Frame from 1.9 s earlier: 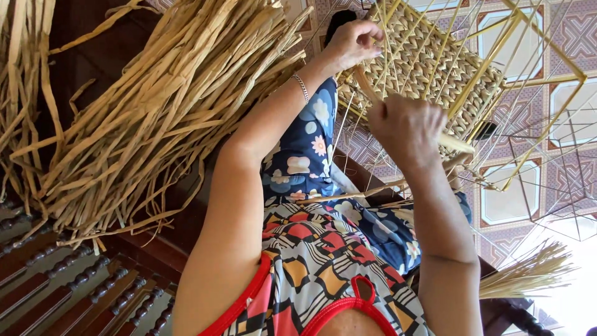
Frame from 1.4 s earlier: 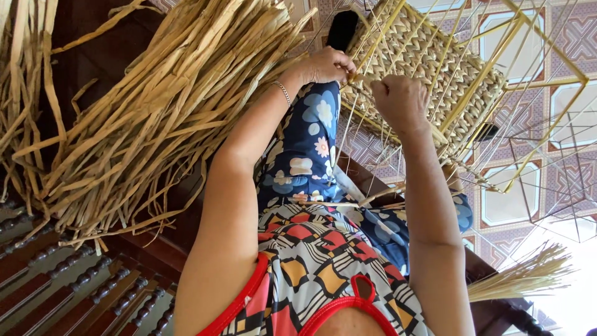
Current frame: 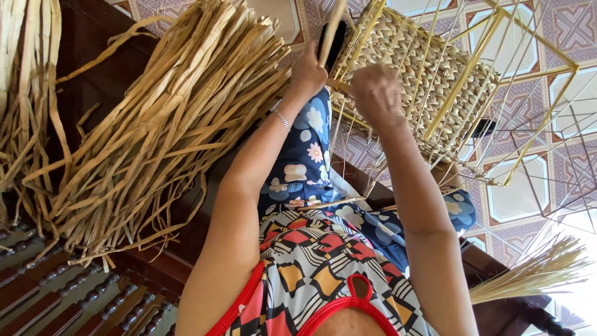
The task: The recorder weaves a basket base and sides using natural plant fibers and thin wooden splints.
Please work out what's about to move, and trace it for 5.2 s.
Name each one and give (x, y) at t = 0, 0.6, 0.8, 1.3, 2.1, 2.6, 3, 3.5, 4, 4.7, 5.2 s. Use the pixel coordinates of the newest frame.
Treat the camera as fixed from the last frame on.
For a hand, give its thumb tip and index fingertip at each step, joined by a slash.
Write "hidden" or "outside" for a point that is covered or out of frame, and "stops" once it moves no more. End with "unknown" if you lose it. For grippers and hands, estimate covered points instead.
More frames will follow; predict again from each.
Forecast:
woven basket with yellow frame: (424, 82) (425, 85) (425, 86) (427, 84) (431, 83) (428, 87) (430, 86) (435, 93) (437, 94) (430, 92) (431, 88)
dried plant fiber strand: (331, 35) (306, 45) (326, 54) (355, 43) (398, 47) (400, 134) (403, 129) (400, 134) (382, 118) (393, 139) (368, 110)
dried plant fiber strand: hidden hidden hidden hidden (372, 115) (362, 116) (378, 149) (384, 154) (380, 138) (450, 144) (373, 184)
left hand: (321, 69)/(312, 44) (338, 85)/(337, 77) (339, 87)/(342, 77) (345, 70)/(340, 63) (348, 77)/(347, 74) (356, 76)/(360, 52) (371, 90)/(366, 76) (374, 99)/(367, 95) (376, 89)/(370, 90) (374, 94)/(369, 95) (362, 92)/(363, 86)
right hand: (353, 75)/(358, 86) (354, 75)/(359, 75) (351, 76)/(354, 74) (343, 88)/(349, 73) (383, 60)/(383, 65) (382, 122)/(383, 133) (378, 161)/(387, 157) (413, 87)/(428, 96) (383, 141)/(393, 135) (416, 110)/(426, 117) (375, 101)/(393, 108)

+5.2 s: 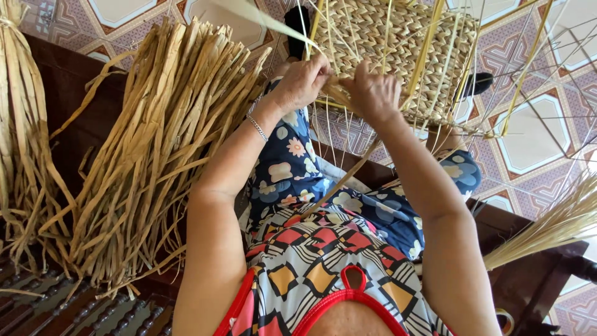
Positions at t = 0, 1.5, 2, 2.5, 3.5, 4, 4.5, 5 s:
woven basket with yellow frame: (394, 54) (397, 64) (396, 66) (399, 66) (397, 60) (395, 60) (400, 63) (391, 68)
dried plant fiber strand: (338, 91) (347, 140) (360, 86) (372, 60) (361, 86) (364, 100) (379, 110) (371, 134)
dried plant fiber strand: (359, 163) (371, 117) (374, 127) (372, 123) (367, 109) (370, 119) (399, 77) (415, 83)
left hand: (328, 75)/(326, 69) (351, 81)/(348, 79) (345, 106)/(349, 95) (347, 88)/(343, 82) (349, 84)/(346, 80) (350, 72)/(352, 49) (347, 99)/(363, 90) (361, 112)/(351, 106)
right hand: (341, 81)/(361, 83) (386, 104)/(395, 96) (373, 72)/(380, 78) (385, 68)/(381, 53) (363, 81)/(385, 88) (365, 113)/(379, 103) (400, 70)/(407, 78) (395, 74)/(401, 70)

